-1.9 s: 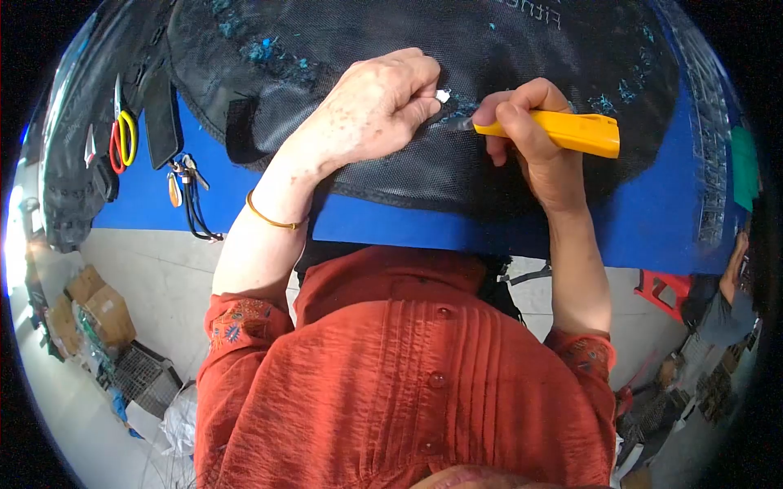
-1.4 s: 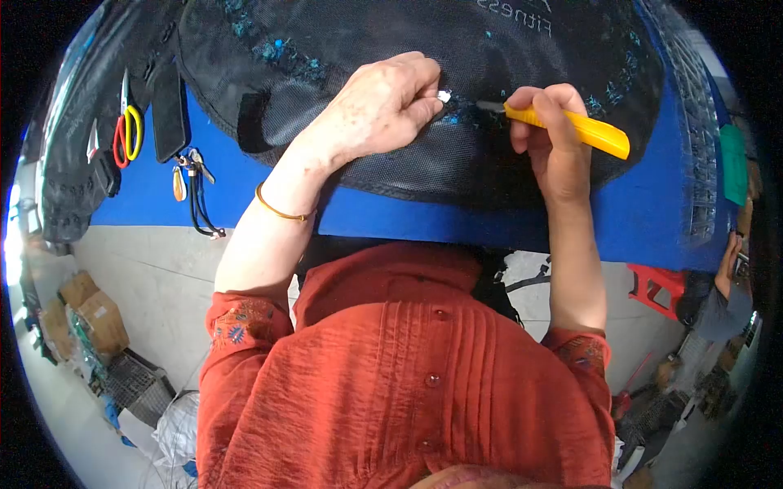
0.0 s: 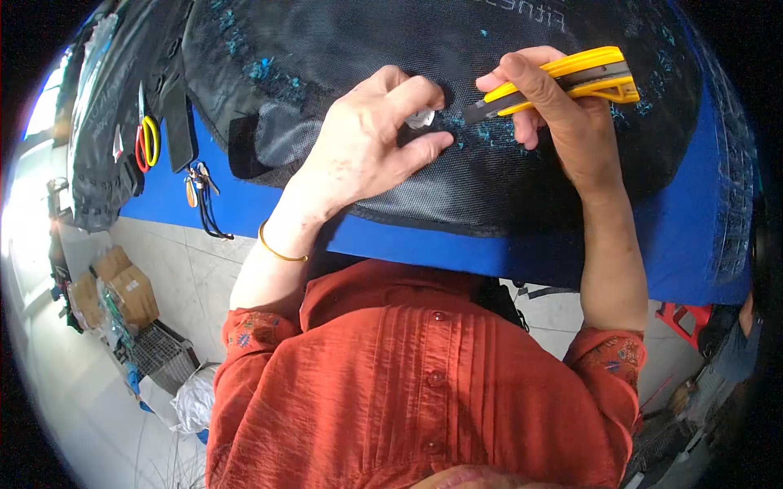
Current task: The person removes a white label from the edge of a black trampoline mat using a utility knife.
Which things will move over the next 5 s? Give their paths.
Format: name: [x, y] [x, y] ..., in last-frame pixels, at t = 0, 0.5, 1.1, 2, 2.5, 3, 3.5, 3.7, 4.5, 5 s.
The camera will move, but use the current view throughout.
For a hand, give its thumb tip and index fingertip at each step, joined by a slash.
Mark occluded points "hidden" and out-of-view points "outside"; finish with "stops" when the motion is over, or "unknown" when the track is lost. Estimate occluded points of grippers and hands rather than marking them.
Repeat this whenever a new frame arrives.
yellow utility knife: [557, 83] [558, 79] [550, 70] [570, 58] [569, 56] [567, 57] [576, 73] [570, 80] [561, 97] [562, 94]
white label: [421, 119] [420, 113] [415, 117] [426, 85] [422, 79] [421, 93] [412, 105] stops
left hand: [433, 131]/[431, 112] [422, 120]/[426, 108] [406, 143]/[398, 109] [434, 102]/[420, 93] [425, 84]/[416, 80] [448, 125]/[445, 79] [432, 121]/[415, 107] [430, 122]/[417, 108] [432, 119]/[417, 109] [451, 127]/[449, 107]
right hand: [521, 67]/[499, 70] [511, 78]/[494, 74] [516, 63]/[501, 63] [545, 39]/[527, 43] [549, 41]/[529, 43] [543, 41]/[526, 46] [527, 61]/[526, 66] [521, 63]/[519, 66] [504, 88]/[514, 96] [506, 86]/[517, 100]

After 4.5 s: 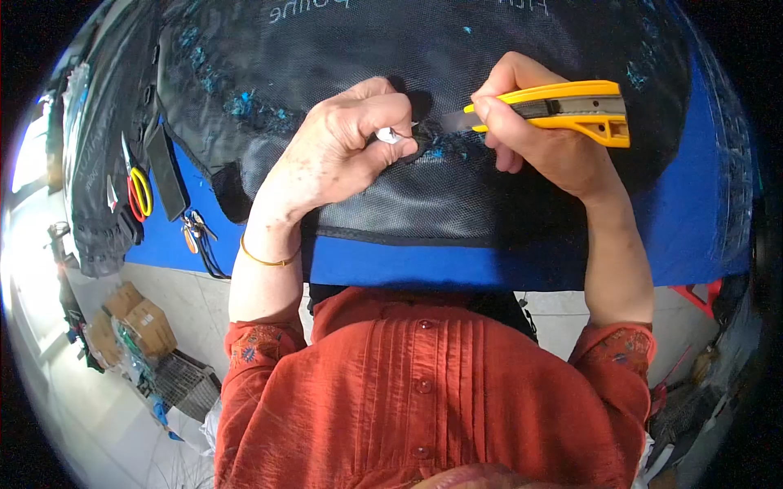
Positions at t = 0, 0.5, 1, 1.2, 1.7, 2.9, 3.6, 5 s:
yellow utility knife: [546, 108] [547, 103] [548, 98] [545, 100] [542, 112] [551, 122] [540, 137] [515, 217]
white label: [388, 134] [393, 133] [398, 131] [396, 130] [396, 130] [392, 129] [393, 127] [400, 123]
left hand: [412, 146]/[395, 139] [433, 151]/[428, 131] [418, 143]/[405, 131] [419, 144]/[404, 130] [417, 144]/[403, 131] [415, 145]/[402, 130] [417, 143]/[401, 128] [419, 138]/[403, 124]
right hand: [482, 106]/[495, 112] [485, 103]/[499, 114] [491, 91]/[492, 96] [486, 89]/[483, 91] [477, 108]/[488, 116] [493, 123]/[479, 128] [472, 116]/[465, 126] [475, 170]/[465, 166]

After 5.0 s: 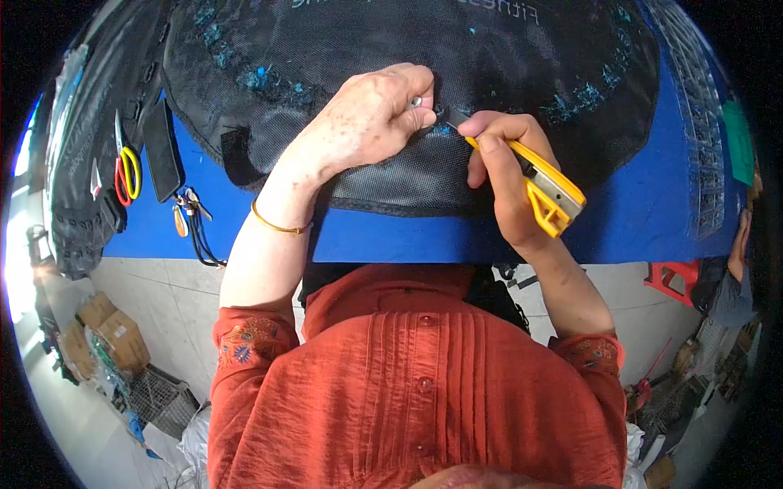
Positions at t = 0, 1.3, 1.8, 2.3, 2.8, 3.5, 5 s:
yellow utility knife: [524, 175] [512, 190] [512, 202] [519, 191] [506, 205] [516, 196] [467, 222]
right hand: [489, 136]/[479, 133] [472, 149]/[473, 146] [471, 165]/[473, 161] [484, 151]/[482, 144] [463, 165]/[463, 158] [483, 157]/[475, 147] [432, 174]/[439, 164]

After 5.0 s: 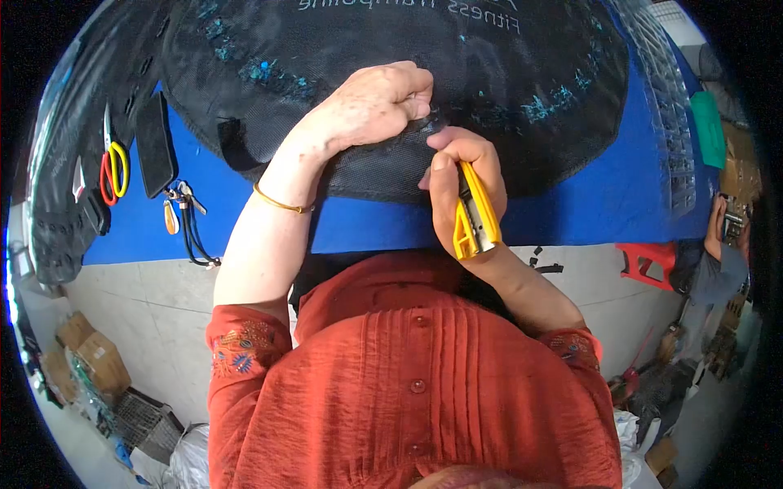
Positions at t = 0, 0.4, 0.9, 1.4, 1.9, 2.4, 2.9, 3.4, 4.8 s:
yellow utility knife: [470, 202] [476, 216] [489, 198] [451, 202] [446, 205] [462, 207] [462, 201] [494, 191] [499, 185]
right hand: [436, 160]/[442, 150] [437, 173]/[445, 167] [453, 158]/[462, 141] [416, 172]/[437, 158] [410, 170]/[432, 161] [422, 174]/[442, 166] [422, 168]/[443, 159] [454, 153]/[462, 149] [467, 146]/[471, 141]

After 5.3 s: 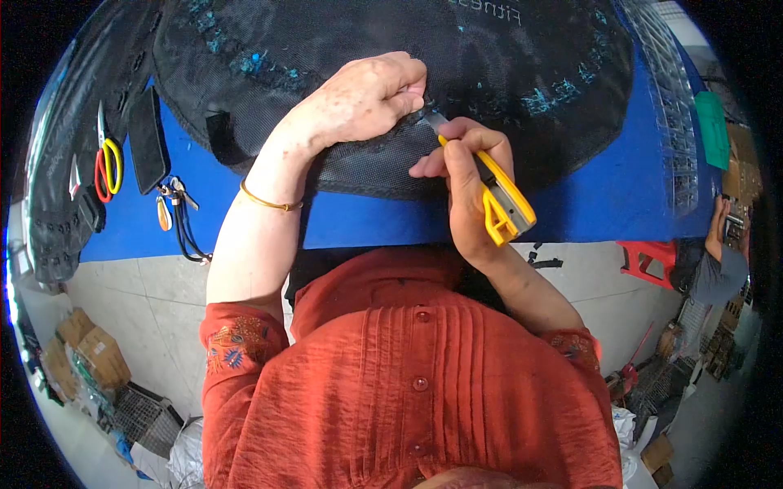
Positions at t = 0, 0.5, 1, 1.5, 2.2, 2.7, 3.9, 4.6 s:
yellow utility knife: [492, 185] [488, 186] [497, 186] [503, 180] [504, 164] [497, 164] [492, 180] [538, 108]
right hand: [452, 145]/[456, 141] [444, 148]/[451, 142] [453, 149]/[457, 139] [465, 140]/[472, 135] [463, 122]/[471, 118] [457, 123]/[462, 118] [448, 142]/[450, 137] [484, 88]/[482, 97]

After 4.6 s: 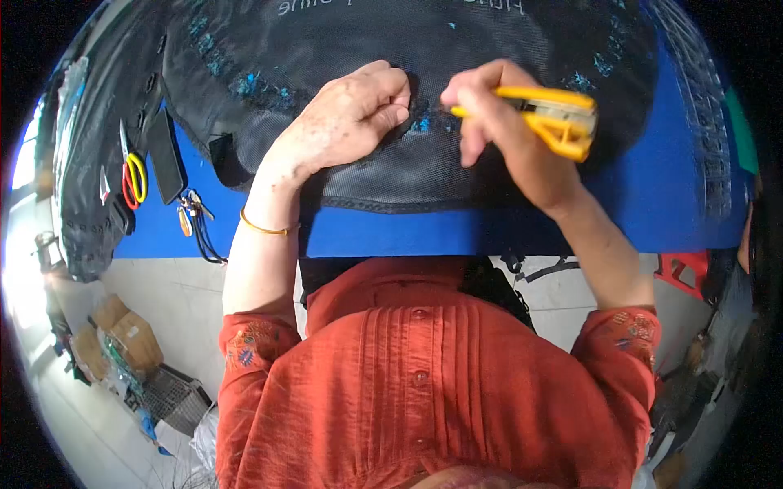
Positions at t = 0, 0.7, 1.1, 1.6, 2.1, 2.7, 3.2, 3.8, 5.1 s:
yellow utility knife: [529, 112] [528, 57] [513, 74] [504, 66] [506, 66] [505, 72] stops
right hand: [462, 96]/[465, 104] [512, 30]/[479, 27] [464, 63]/[464, 69] [459, 61]/[458, 64] [474, 64]/[467, 69] [469, 73]/[466, 71] [475, 78]/[465, 79] [471, 68]/[466, 68] [471, 79]/[462, 74]

